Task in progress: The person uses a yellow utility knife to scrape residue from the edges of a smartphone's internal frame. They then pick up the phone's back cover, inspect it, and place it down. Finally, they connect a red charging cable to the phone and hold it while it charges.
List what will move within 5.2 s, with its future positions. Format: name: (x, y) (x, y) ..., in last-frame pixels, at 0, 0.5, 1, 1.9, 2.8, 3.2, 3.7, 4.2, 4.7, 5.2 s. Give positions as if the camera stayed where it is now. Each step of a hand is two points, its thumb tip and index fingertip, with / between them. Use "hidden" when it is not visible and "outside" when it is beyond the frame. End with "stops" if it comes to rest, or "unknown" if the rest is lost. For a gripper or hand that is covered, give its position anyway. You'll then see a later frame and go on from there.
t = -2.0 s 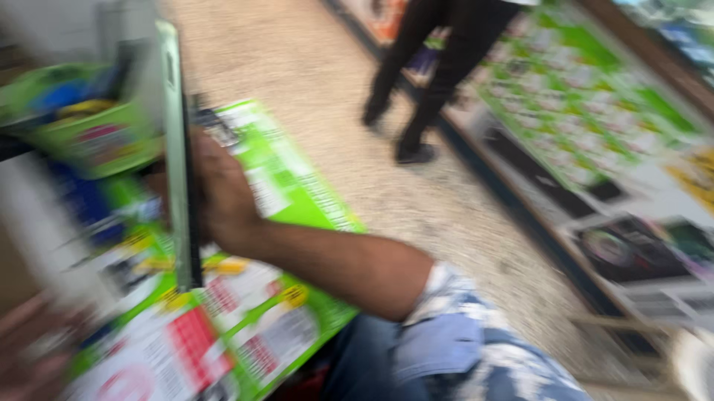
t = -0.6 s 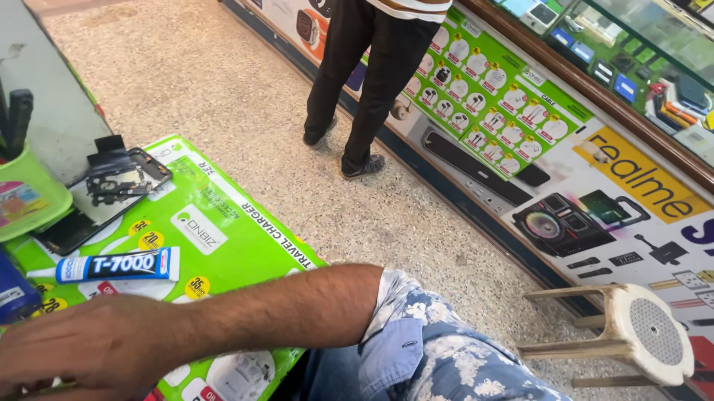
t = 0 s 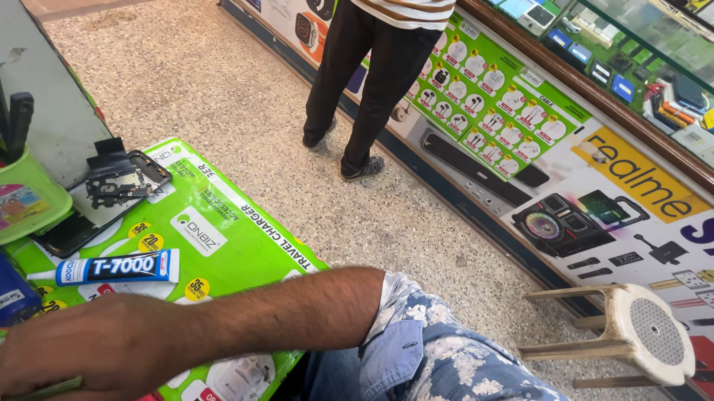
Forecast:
light green smartphone: (50, 389) (34, 394) (41, 380) (15, 399) outside outside outside outside outside (12, 387)
right hand: outside/(10, 386) outside (99, 357)/(70, 344) (75, 373)/(47, 357) (57, 371)/(40, 360) (54, 390)/(36, 364) (69, 396)/(44, 370) (67, 389)/(46, 375) (30, 399)/outside (60, 379)/(39, 350)

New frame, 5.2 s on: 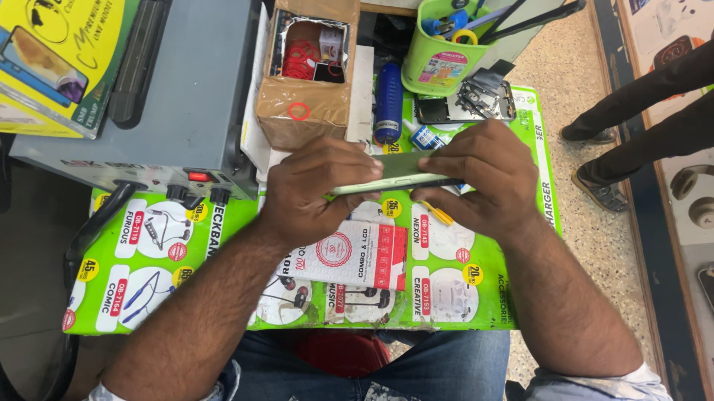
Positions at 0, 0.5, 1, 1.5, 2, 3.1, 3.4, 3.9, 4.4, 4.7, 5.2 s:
light green smartphone: (393, 176) (386, 183) (390, 182) (408, 181) (407, 199) (394, 212) (391, 217) (392, 200) (403, 182) (399, 187) (385, 193)
left hand: (378, 195)/(375, 177) (376, 198)/(374, 176) (377, 194)/(373, 177) (368, 186)/(367, 171) (386, 206)/(392, 182) (388, 210)/(378, 195) (389, 227)/(382, 207) (372, 199)/(372, 179) (377, 188)/(371, 173) (378, 194)/(371, 175) (375, 199)/(364, 179)
right hand: (406, 195)/(423, 169) (401, 199)/(415, 175) (403, 196)/(416, 174) (439, 200)/(453, 175) (408, 224)/(423, 193) (405, 232)/(421, 194) (414, 209)/(423, 197) (416, 219)/(411, 189) (426, 197)/(431, 172) (424, 195)/(428, 174) (405, 209)/(417, 191)

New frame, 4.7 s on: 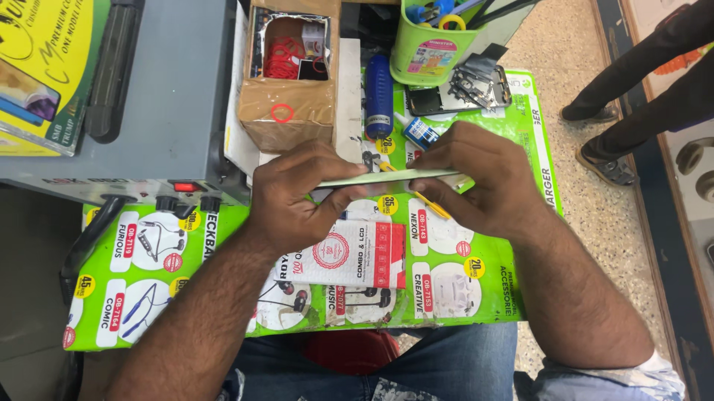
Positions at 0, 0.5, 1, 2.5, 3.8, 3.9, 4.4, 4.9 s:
light green smartphone: (388, 183) (372, 190) (377, 204) (391, 212) (390, 167) (386, 171) (382, 166) (321, 197)
left hand: (366, 191)/(358, 172) (362, 197)/(349, 177) (380, 207)/(378, 185) (390, 233)/(378, 210) (363, 183)/(364, 162) (359, 185)/(364, 164) (353, 179)/(322, 146) (375, 187)/(353, 134)
right hand: (415, 189)/(418, 167) (396, 205)/(407, 185) (383, 220)/(393, 195) (393, 222)/(395, 197) (413, 168)/(430, 128) (402, 173)/(414, 144) (421, 189)/(436, 170) (363, 197)/(323, 186)

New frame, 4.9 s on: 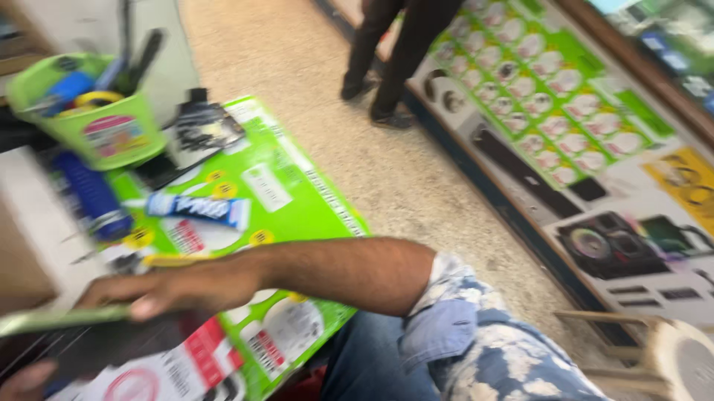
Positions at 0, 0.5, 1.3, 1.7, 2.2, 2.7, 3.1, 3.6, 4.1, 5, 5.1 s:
light green smartphone: (78, 340) (162, 232) (169, 289) (182, 364) (161, 394) (161, 394) (161, 394) (205, 367) (190, 356) outside outside
red rubber band: outside outside outside outside (136, 326) outside outside (351, 368) (347, 375) outside outside
left hand: (134, 293)/(73, 256) (35, 318)/outside outside outside (113, 345)/(100, 343) outside outside (225, 390)/(207, 324) (214, 374)/(180, 311) outside outside
right hand: (140, 304)/(104, 313) (222, 190)/(136, 227) (200, 229)/(153, 268) (160, 332)/(156, 325) (145, 333)/(125, 312) (169, 266)/(164, 272) outside outside/(322, 347) outside/(321, 348) outside outside

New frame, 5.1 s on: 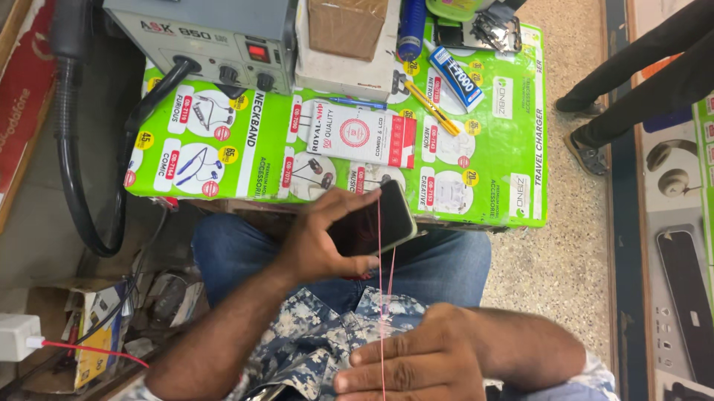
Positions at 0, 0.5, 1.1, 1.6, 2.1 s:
light green smartphone: (366, 225) (372, 258) (376, 291) (366, 240) (368, 241)
red rubber band: (384, 284) (399, 262) (393, 296) (376, 229) (381, 229)
left hand: (372, 263)/(372, 188) (366, 273)/(387, 258) (358, 317)/(383, 277) (377, 269)/(356, 201) (377, 272)/(360, 202)
right hand: (391, 389)/(365, 385) (382, 283)/(394, 224) (415, 308)/(400, 265) (390, 254)/(420, 244) (397, 252)/(425, 235)

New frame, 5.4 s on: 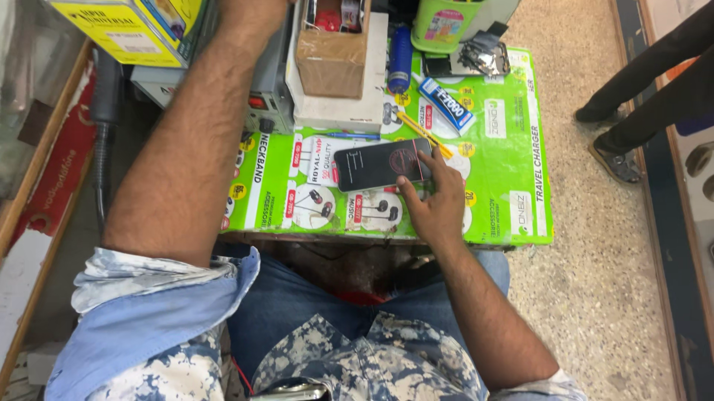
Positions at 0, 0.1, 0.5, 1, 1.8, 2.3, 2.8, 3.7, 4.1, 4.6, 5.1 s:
light green smartphone: (384, 165) (384, 167) (380, 163) (380, 163) (380, 163) (380, 163) (380, 163) (376, 160) (383, 159) (351, 198) (362, 236)
red rubber band: (418, 159) (418, 163) (413, 158) (413, 158) (413, 158) (413, 158) (413, 158) (410, 156) (406, 160) (358, 242) hidden
red rubber band: hidden hidden (378, 231) (402, 243) (369, 293) (371, 296) (366, 291) (446, 196) (457, 176) (391, 242) (390, 270)
red rubber band: hidden hidden (369, 232) (327, 213) (265, 183) stops
right hand: (401, 185)/(424, 154) (399, 186)/(422, 156) (383, 238)/(390, 222) (405, 248)/(405, 248) (374, 299)/(374, 292) (368, 303)/(370, 295) (448, 302)/(443, 312) (420, 187)/(444, 148) (437, 177)/(457, 147) (378, 238)/(397, 213) (372, 274)/(393, 227)

